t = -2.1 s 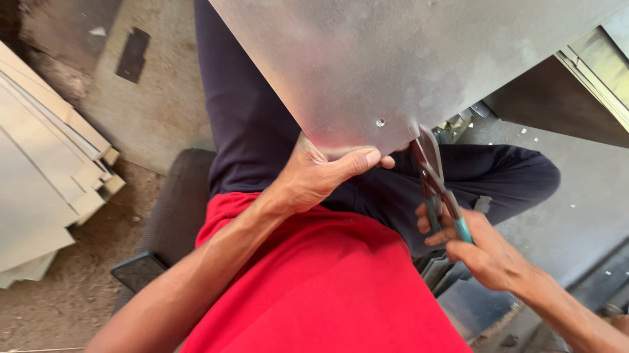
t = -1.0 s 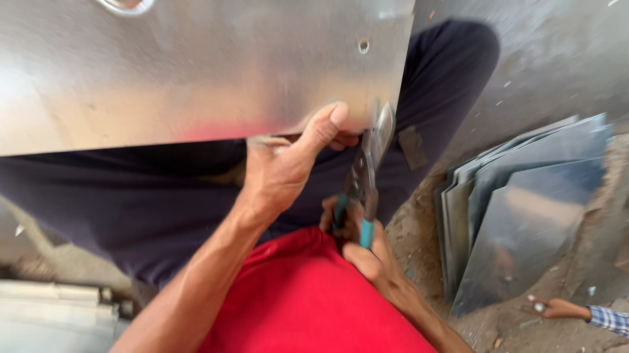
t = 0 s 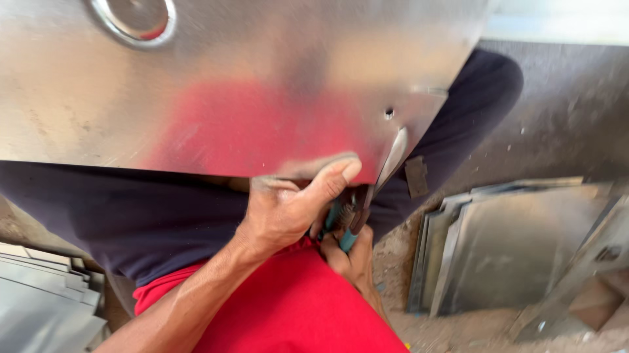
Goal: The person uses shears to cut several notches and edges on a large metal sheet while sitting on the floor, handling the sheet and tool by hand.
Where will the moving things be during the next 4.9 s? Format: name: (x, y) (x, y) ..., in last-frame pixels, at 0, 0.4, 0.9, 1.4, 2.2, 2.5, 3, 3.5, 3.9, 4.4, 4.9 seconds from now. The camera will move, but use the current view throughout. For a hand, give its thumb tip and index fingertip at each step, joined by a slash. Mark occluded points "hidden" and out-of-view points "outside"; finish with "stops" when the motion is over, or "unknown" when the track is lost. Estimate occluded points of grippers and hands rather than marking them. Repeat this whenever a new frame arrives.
large metal sheet: (236, 86) (221, 85) (156, 53) (143, 22) outside outside (131, 71) (72, 100) (77, 112) (95, 108) (65, 79)
teal-handled shears: (366, 196) (372, 183) (408, 195) (417, 205) (389, 152) (395, 156) (399, 243) (292, 189) (297, 183) (278, 184) (392, 204)
left hand: (345, 172)/(346, 161) (332, 176)/(335, 168) (359, 146)/(354, 119) (369, 147)/(362, 106) (407, 99)/(402, 85) (416, 100)/(414, 85) (194, 174)/(196, 180) (147, 213)/(131, 170) (137, 214)/(125, 167) (155, 223)/(154, 184) (155, 172)/(170, 151)
right hand: (336, 235)/(330, 220) (328, 234)/(317, 219) (381, 252)/(380, 241) (380, 256)/(374, 246) (336, 216)/(326, 202) (338, 214)/(328, 211) (408, 289)/(399, 263) (329, 258)/(306, 207) (329, 239)/(326, 220) (311, 233)/(313, 224) (379, 270)/(373, 261)

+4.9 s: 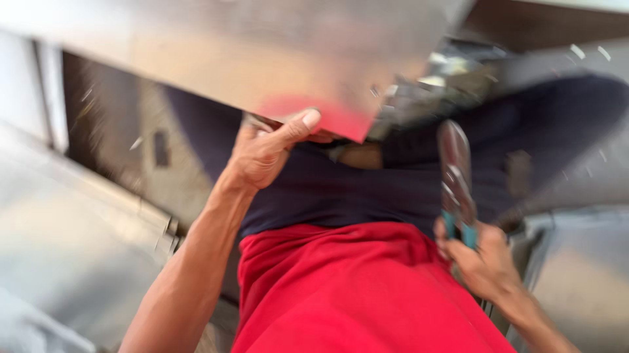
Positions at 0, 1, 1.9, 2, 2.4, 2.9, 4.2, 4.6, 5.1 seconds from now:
large metal sheet: (275, 44) (333, 36) (346, 59) (338, 60) (348, 55) (314, 56) (326, 54) (282, 62) (231, 43)
teal-handled shears: (456, 186) (446, 147) (426, 153) (426, 150) (437, 144) (420, 134) (457, 190) (472, 199) (483, 172)
left hand: (309, 119)/(319, 107) (448, 99)/(448, 91) (362, 85)/(382, 92) (362, 86)/(381, 91) (379, 87)/(386, 83) (439, 84)/(438, 77) (491, 122)/(475, 121) (285, 168)/(282, 122) (152, 133)/(161, 129)
right hand: (446, 244)/(437, 239) (423, 200)/(413, 199) (441, 208)/(423, 190) (445, 202)/(429, 186) (458, 202)/(443, 190) (387, 189)/(382, 185) (436, 239)/(424, 223) (471, 234)/(458, 210) (457, 227)/(444, 210)

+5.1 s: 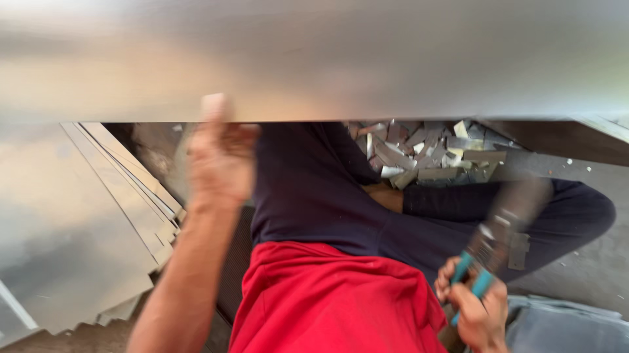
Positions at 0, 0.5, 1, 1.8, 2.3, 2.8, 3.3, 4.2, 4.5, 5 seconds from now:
large metal sheet: (314, 59) (273, 60) (273, 59) (306, 64) (284, 52) (284, 59) (277, 50) (404, 67) (406, 53) (420, 58)
teal-handled shears: (491, 243) (397, 161) (416, 141) (420, 163) (420, 249) (426, 254) stops
small dark notched metal template: (518, 251) (518, 251) (518, 251) (518, 251) (518, 251) (518, 251) (497, 235) (455, 206) (487, 183) (542, 144)
left hand: (215, 108)/(223, 107) (307, 91)/(324, 88) (312, 91)/(321, 84) (419, 125)/(427, 106) (438, 96)/(432, 88) (453, 124)/(441, 103) (170, 89)/(160, 88) (429, 160)/(427, 169) (440, 148)/(428, 169) (443, 157)/(436, 171)
right hand: (455, 287)/(446, 268) (419, 222)/(390, 190) (447, 181)/(435, 181) (387, 203)/(386, 204) (434, 288)/(433, 286) (453, 222)/(457, 211) (502, 225)/(519, 225) (530, 188)/(522, 184) (465, 224)/(461, 217) (581, 139)/(584, 133)

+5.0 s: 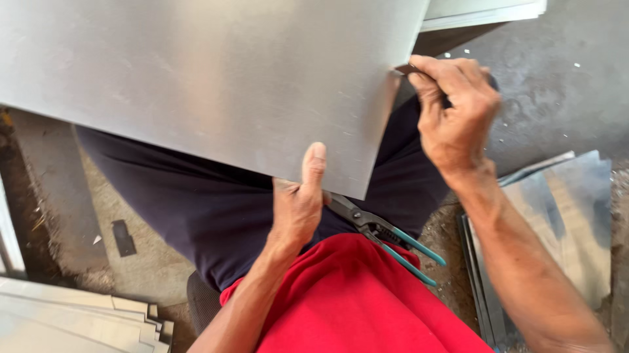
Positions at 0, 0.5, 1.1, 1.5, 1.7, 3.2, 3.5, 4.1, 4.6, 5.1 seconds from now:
large metal sheet: (231, 78) (222, 79) (304, 63) (331, 65) (336, 63) (207, 100) (210, 95) (244, 69) (244, 63) (187, 86)
teal-handled shears: (375, 230) (375, 230) (469, 214) (436, 180) (435, 175) (307, 184) (307, 183) (312, 162) (343, 171) (346, 162)
small dark notched metal template: (405, 70) (402, 181) (392, 157) stops
left hand: (320, 148)/(328, 159) (308, 162)/(304, 164) (405, 108)/(405, 113) (427, 108)/(427, 117) (429, 107)/(427, 117) (216, 181)/(223, 174) (220, 179)/(229, 177) (259, 175)/(266, 178) (226, 163)/(203, 159) (210, 162)/(225, 175)
right hand: (411, 64)/(412, 55) (415, 218)/(399, 204) (443, 238)/(432, 227) (441, 230)/(413, 209) (441, 227)/(418, 209) (337, 228)/(318, 212) (329, 214)/(320, 211) (343, 196)/(340, 195) (375, 206)/(370, 201) (375, 191)/(357, 182)

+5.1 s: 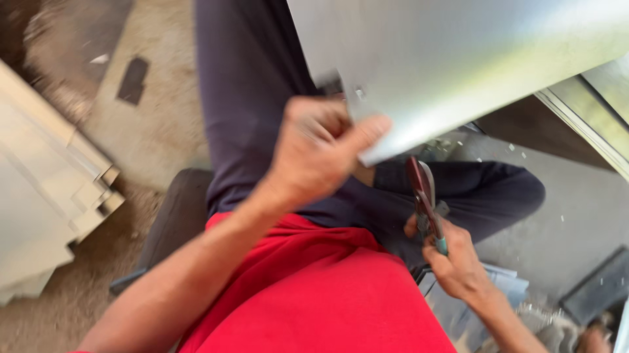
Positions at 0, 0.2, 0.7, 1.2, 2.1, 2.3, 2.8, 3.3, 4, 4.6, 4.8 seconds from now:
large metal sheet: (442, 54) (419, 52) (388, 60) (447, 75) (512, 137) (497, 134) (438, 86) (427, 96) (413, 110) (392, 104) (384, 100)
teal-handled shears: (427, 208) (417, 179) (411, 163) (441, 206) (451, 238) (465, 236) (411, 234) (463, 191) (465, 180) (430, 192) (429, 174)
left hand: (379, 131)/(367, 149) (340, 120)/(348, 111) (321, 117)/(330, 102) (408, 112)/(403, 120) (532, 207)/(521, 205) (518, 207)/(509, 203) (429, 152)/(417, 138) (411, 167)/(409, 145) (410, 148)/(414, 140) (396, 139)/(387, 130) (368, 124)/(377, 116)
right hand: (433, 250)/(417, 229) (432, 237)/(413, 218) (438, 206)/(416, 186) (469, 270)/(434, 247) (419, 266)/(418, 250) (428, 265)/(425, 248) (422, 272)/(417, 268) (480, 246)/(455, 218) (482, 231)/(468, 217) (421, 258)/(404, 227) (433, 240)/(414, 213)

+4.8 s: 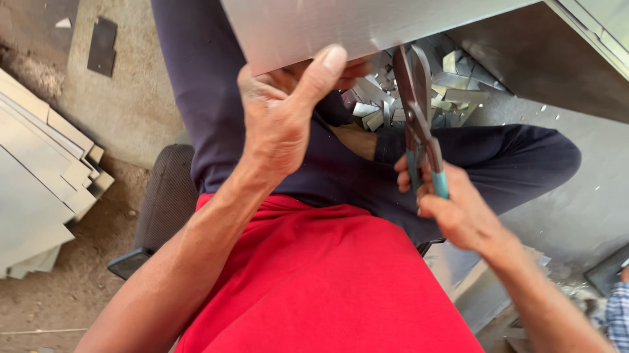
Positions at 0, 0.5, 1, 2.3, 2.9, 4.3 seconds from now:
large metal sheet: (354, 22) (374, 14) (378, 22) (396, 35) (412, 32) outside
teal-handled shears: (419, 123) (427, 101) (389, 130) (398, 144) (426, 123) (437, 291)
left hand: (334, 59)/(347, 47) (325, 60)/(334, 49) (368, 69)/(371, 63) (383, 75)/(381, 74) (345, 73)/(352, 60) (423, 94)/(409, 68)
right hand: (422, 201)/(401, 170) (461, 169)/(437, 147) (357, 210)/(347, 170) (375, 231)/(362, 187) (422, 191)/(411, 171) (542, 350)/(523, 309)

